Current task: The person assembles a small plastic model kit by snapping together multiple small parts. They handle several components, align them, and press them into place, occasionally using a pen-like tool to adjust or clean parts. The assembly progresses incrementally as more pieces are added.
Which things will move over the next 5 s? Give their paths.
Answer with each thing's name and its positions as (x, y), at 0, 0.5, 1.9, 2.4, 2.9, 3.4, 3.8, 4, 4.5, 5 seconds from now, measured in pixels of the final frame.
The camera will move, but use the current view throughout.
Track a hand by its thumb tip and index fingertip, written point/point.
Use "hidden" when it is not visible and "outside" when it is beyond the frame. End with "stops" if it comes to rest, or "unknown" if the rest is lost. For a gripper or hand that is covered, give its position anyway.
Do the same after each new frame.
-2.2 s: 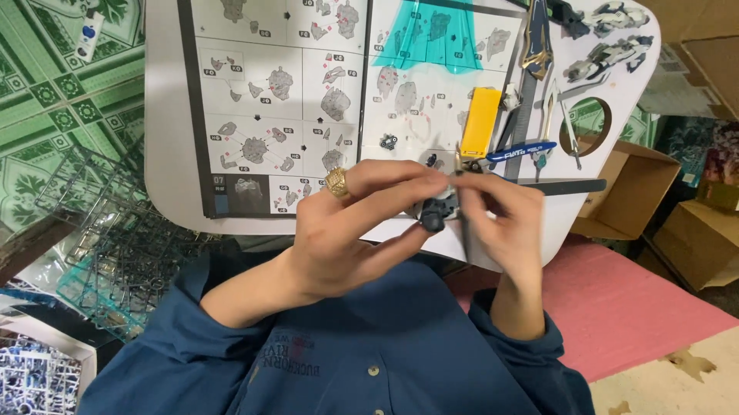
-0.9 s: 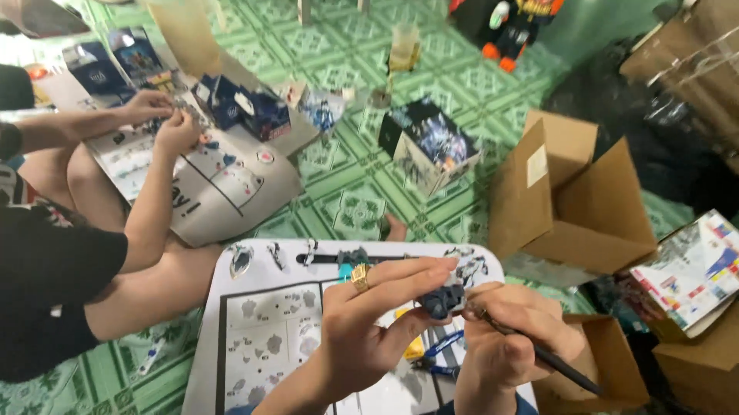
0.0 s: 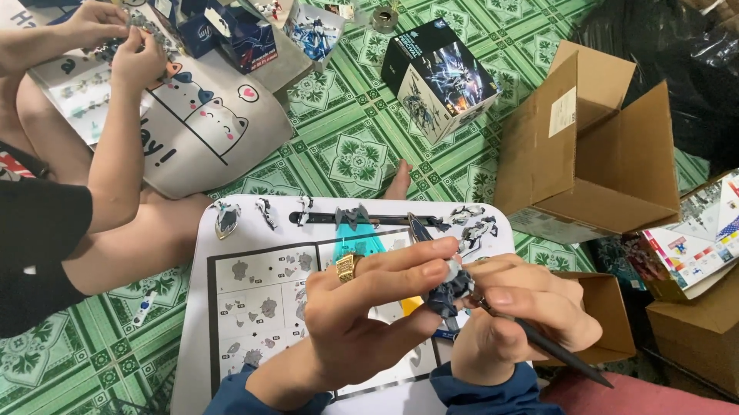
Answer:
small gray and white model subassembly: (449, 288) (449, 291) (448, 297) (449, 300) (451, 297) (452, 298) (453, 296) (456, 301) (462, 312) (448, 304)
black pen-like hobby knife: (545, 342) (543, 344) (540, 343) (542, 332) (545, 344) (544, 348) (544, 336) (548, 332) (561, 346) (565, 340)
left hand: (440, 310)/(435, 269) (443, 308)/(437, 267) (436, 310)/(435, 272) (438, 311)/(433, 278) (438, 307)/(438, 272) (434, 301)/(438, 274) (435, 303)/(438, 272) (446, 313)/(447, 275) (451, 332)/(454, 283) (438, 323)/(451, 273)
right hand: (505, 323)/(505, 287) (504, 316)/(505, 287) (506, 320)/(501, 288) (521, 333)/(514, 290) (513, 326)/(511, 290) (507, 322)/(501, 290) (511, 319)/(501, 288) (524, 331)/(517, 293) (517, 326)/(521, 296) (527, 322)/(528, 291)

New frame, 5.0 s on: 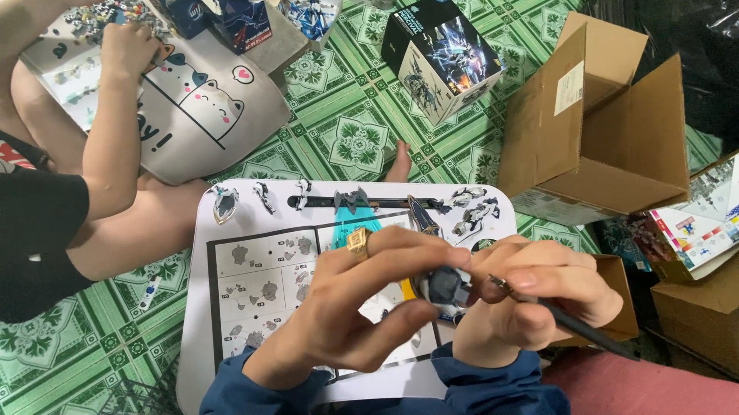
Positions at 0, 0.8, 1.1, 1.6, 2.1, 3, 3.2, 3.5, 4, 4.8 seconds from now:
small gray and white model subassembly: (445, 286) (389, 248) (387, 242) (393, 238) (396, 247) stops
black pen-like hobby knife: (568, 322) (508, 296) (494, 303) (494, 289) (485, 299) (478, 299) (479, 297) (476, 293) (471, 294) (471, 289)
left hand: (434, 305)/(448, 253) (356, 254)/(403, 227) (346, 241)/(395, 226) (346, 229)/(398, 214) (347, 237)/(400, 235) (350, 242)/(403, 241) (352, 245)/(402, 241) stops
right hand: (528, 304)/(529, 272) (468, 281)/(461, 253) (451, 283)/(450, 253) (464, 271)/(459, 247) (458, 279)/(456, 254) (450, 287)/(446, 261) (450, 285)/(448, 257) (449, 288)/(444, 257) (451, 287)/(443, 256) (449, 286)/(436, 260)

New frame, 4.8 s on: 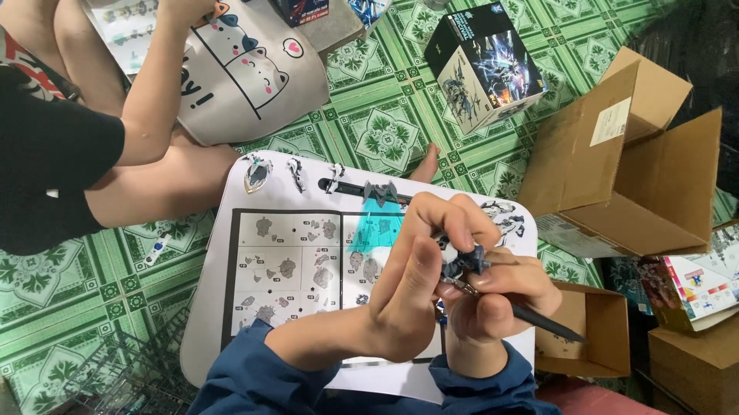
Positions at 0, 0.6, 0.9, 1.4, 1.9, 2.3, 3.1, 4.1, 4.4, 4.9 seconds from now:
small gray and white model subassembly: (462, 259) (464, 253) (461, 252) (454, 273) (464, 280) (464, 263) (465, 240) (487, 261) stops
black pen-like hobby knife: (520, 311) (541, 318) (539, 336) (501, 342) (512, 346) (518, 339) (503, 326) (549, 325) (545, 332) (561, 337)
left hand: (421, 246)/(458, 249) (425, 247)/(473, 241) (436, 259)/(488, 229) (451, 293)/(485, 248) (498, 290)/(504, 261) (460, 287)/(496, 241) (464, 245)/(486, 235) (460, 259)/(506, 252) (461, 263)/(506, 248) (463, 266)/(501, 238)
right hand: (499, 305)/(481, 274) (536, 318)/(518, 275) (514, 297)/(525, 271) (473, 273)/(492, 261) (468, 311)/(496, 262) (489, 283)/(502, 266) (478, 262)/(503, 258) (519, 299)/(515, 275) (513, 301)/(514, 277) (536, 314)/(530, 284)

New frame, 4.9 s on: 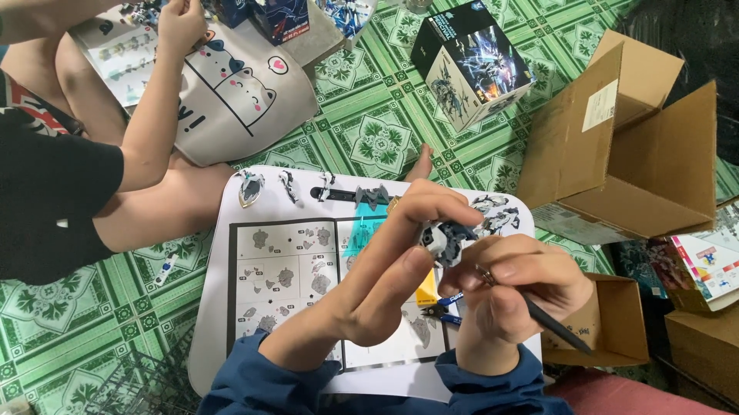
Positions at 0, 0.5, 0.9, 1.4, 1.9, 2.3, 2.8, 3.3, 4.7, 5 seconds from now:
small gray and white model subassembly: (446, 241) (463, 242) (465, 245) (469, 264) (467, 265) (463, 264) (455, 259) (454, 257) (458, 271) (461, 272)
black pen-like hobby knife: (536, 312) (547, 314) (552, 320) (549, 320) (549, 323) (544, 321) (537, 322) (532, 320) (539, 327) (540, 327)
left hand: (423, 251)/(463, 221) (455, 272)/(455, 220) (459, 282)/(458, 214) (476, 294)/(483, 240) (460, 277)/(481, 247) (452, 278)/(472, 249) (453, 271)/(468, 247) (437, 267)/(466, 240) (450, 282)/(466, 245) (447, 281)/(468, 245)
right hand: (509, 292)/(504, 264) (522, 289)/(520, 259) (520, 287)/(517, 261) (527, 299)/(525, 272) (523, 301)/(513, 271) (522, 299)/(516, 268) (515, 300)/(519, 273) (512, 289)/(512, 265) (519, 310)/(518, 278) (519, 304)/(528, 280)

